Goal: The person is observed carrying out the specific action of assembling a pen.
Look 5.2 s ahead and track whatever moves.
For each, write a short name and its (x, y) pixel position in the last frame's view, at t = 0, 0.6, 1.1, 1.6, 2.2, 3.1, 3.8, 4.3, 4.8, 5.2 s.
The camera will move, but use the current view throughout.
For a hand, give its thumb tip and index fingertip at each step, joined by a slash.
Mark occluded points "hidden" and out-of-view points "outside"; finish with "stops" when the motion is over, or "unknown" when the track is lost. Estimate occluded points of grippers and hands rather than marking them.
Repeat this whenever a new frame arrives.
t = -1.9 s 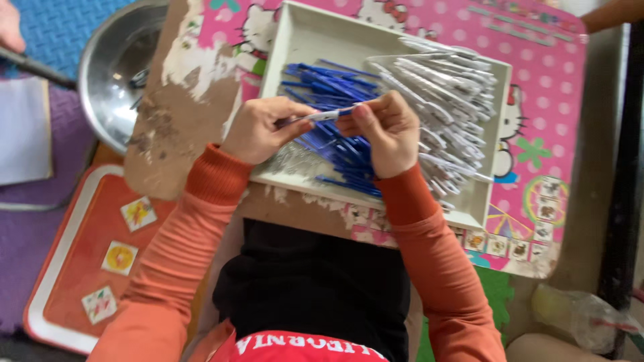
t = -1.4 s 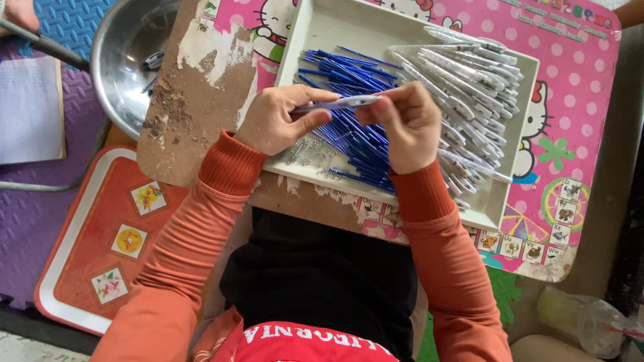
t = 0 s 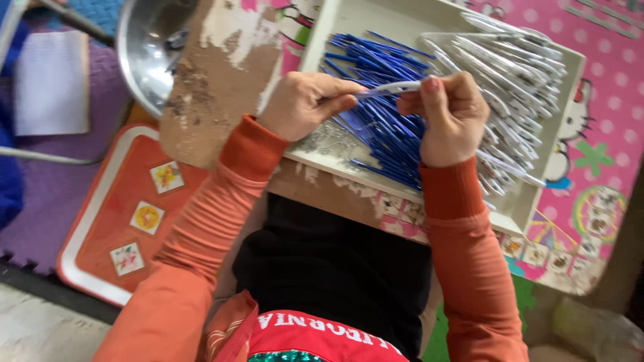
white pen barrel: (386, 89) (384, 90) (387, 90) (386, 89) (385, 84) (384, 88) (148, 22) hidden hidden hidden
left hand: (357, 103)/(366, 89) (356, 103)/(364, 88) (357, 102)/(365, 88) (357, 104)/(364, 89) (356, 98)/(365, 85) (357, 103)/(363, 88) (138, 41)/(139, 15) (155, 44)/(148, 18) (366, 133)/(364, 120) (379, 121)/(370, 118)
right hand: (431, 78)/(428, 95) (427, 77)/(421, 89) (427, 78)/(427, 99) (428, 76)/(424, 93) (429, 76)/(425, 82) (426, 79)/(421, 80) (485, 85)/(478, 92) (429, 128)/(444, 132) (421, 125)/(433, 113) (385, 122)/(387, 120)

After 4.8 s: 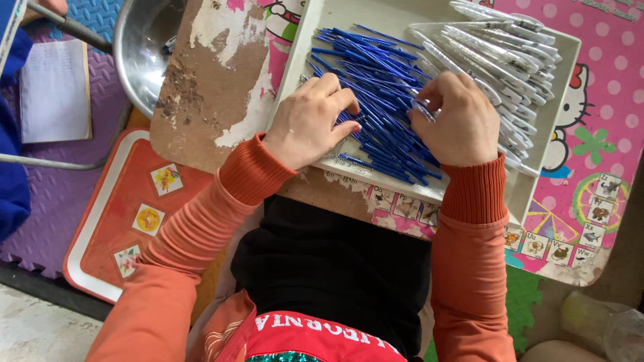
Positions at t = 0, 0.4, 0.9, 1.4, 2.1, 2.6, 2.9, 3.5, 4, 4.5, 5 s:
white pen barrel: hidden hidden hidden hidden (363, 75) (361, 57) (335, 29) (340, 30) (351, 44) (351, 48) (356, 54)
left hand: (355, 125)/(352, 111) (366, 112)/(357, 108) (407, 81)/(402, 78) (423, 115)/(427, 117) (348, 77)/(343, 68) (333, 70)/(338, 61) (316, 52)/(321, 46) (318, 55)/(323, 47) (325, 60)/(327, 52) (326, 63)/(328, 55) (327, 63)/(331, 56)
right hand: (412, 114)/(423, 101) (371, 111)/(374, 109) (543, 42)/(535, 58) (531, 48)/(521, 64) (418, 69)/(420, 73) (407, 73)/(405, 62) (349, 121)/(354, 121) (375, 112)/(381, 111) (388, 96)/(395, 87) (395, 138)/(402, 143) (391, 134)/(398, 137)

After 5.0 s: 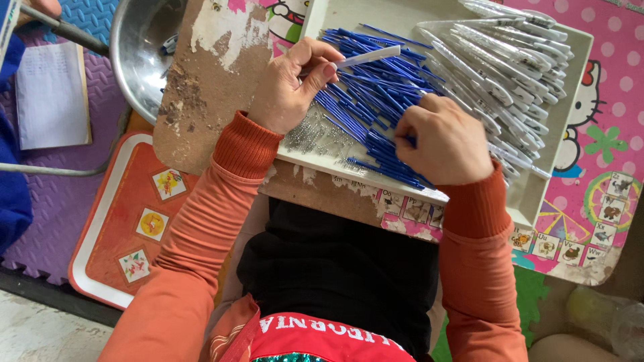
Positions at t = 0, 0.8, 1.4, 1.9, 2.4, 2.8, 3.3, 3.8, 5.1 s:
blue pen refill: hidden hidden hidden hidden hidden (423, 52) (421, 57) (435, 66) (431, 72)
right hand: (399, 137)/(406, 139) (395, 118)/(406, 109) (425, 104)/(422, 102) (381, 100)/(391, 96) (374, 93)/(384, 90) (446, 68)/(436, 64) (441, 73)/(434, 69) (452, 53)/(453, 62) (450, 65)/(466, 60)

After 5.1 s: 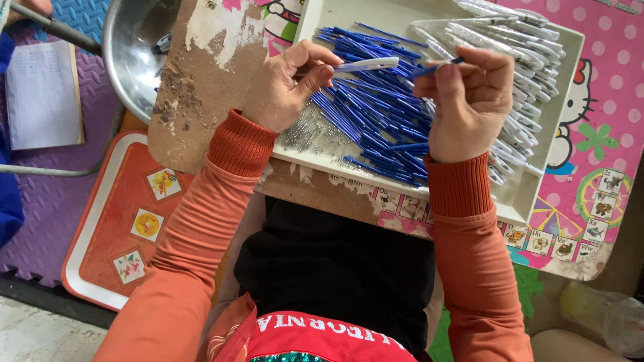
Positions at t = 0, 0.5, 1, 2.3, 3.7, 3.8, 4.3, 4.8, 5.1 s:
white pen barrel: (363, 65) (366, 71) (366, 73) (371, 75) (370, 74) (371, 76) (359, 89) (343, 69) outside
blue pen refill: (427, 70) (413, 69) (407, 72) hidden hidden hidden hidden hidden hidden
left hand: (333, 69)/(337, 63) (334, 73)/(339, 65) (335, 74)/(341, 69) (340, 80)/(348, 72) (341, 81)/(349, 74) (342, 84)/(347, 80) (348, 93)/(352, 87) (330, 74)/(335, 69) (121, 27)/(120, 2)
right hand: (446, 64)/(461, 58) (437, 64)/(448, 66) (426, 63)/(427, 68) (410, 67)/(406, 72) (403, 69)/(403, 73) (403, 70)/(405, 72) (383, 91)/(385, 83) (412, 71)/(408, 70) (497, 56)/(495, 54)

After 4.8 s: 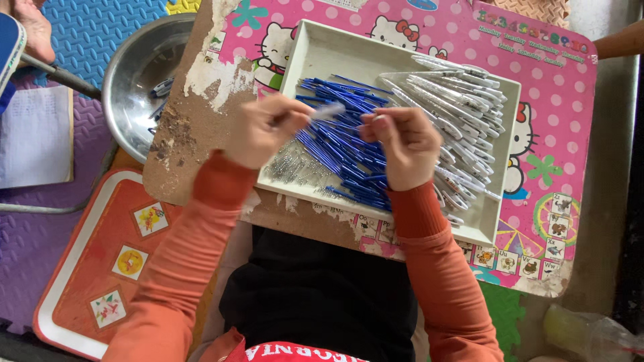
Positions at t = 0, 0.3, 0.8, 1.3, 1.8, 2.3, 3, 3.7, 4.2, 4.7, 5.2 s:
white pen barrel: (322, 113) (145, 55) hidden hidden hidden hidden hidden hidden hidden hidden hidden
white pen barrel: hidden hidden (404, 145) (411, 123) (323, 92) (302, 89) (311, 97) (335, 133) (337, 137) (338, 137) (319, 112)
left hand: (311, 117)/(316, 113) (129, 78)/(129, 59) (144, 99)/(137, 78) (345, 139)/(351, 124) (312, 100)/(318, 80) (298, 100)/(300, 79) (306, 107)/(310, 86) (329, 133)/(341, 117) (331, 139)/(346, 121) (330, 142)/(339, 129) (306, 119)/(322, 111)
right hand: (379, 115)/(376, 114) (447, 103)/(445, 101) (413, 150)/(418, 146) (440, 132)/(432, 128) (356, 177)/(361, 174) (343, 179)/(351, 181) (355, 171)/(360, 163) (363, 136)/(363, 131) (362, 136)/(357, 134) (362, 129)/(357, 131) (374, 126)/(371, 125)

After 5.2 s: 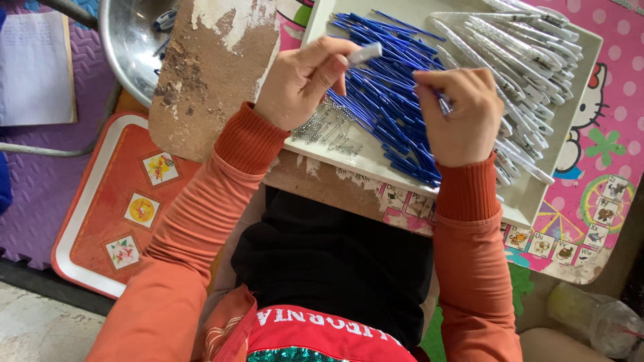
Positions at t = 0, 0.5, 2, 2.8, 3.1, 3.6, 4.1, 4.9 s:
white pen barrel: (358, 56) (363, 56) (369, 74) (370, 78) (369, 77) (369, 79) (371, 85) (382, 89)
blue pen refill: hidden hidden (410, 66) (413, 80) (411, 78) (410, 80) (402, 85) hidden
left hand: (343, 65)/(362, 56) (349, 65)/(362, 51) (360, 77)/(372, 63) (361, 80)/(372, 69) (359, 79)/(371, 68) (359, 82)/(372, 70) (363, 84)/(375, 74) (371, 89)/(386, 75)
right hand: (420, 80)/(417, 78) (392, 89)/(402, 93) (425, 76)/(425, 69) (432, 75)/(439, 73) (445, 72)/(446, 85) (441, 71)/(445, 88) (418, 75)/(424, 92) (398, 83)/(408, 93)

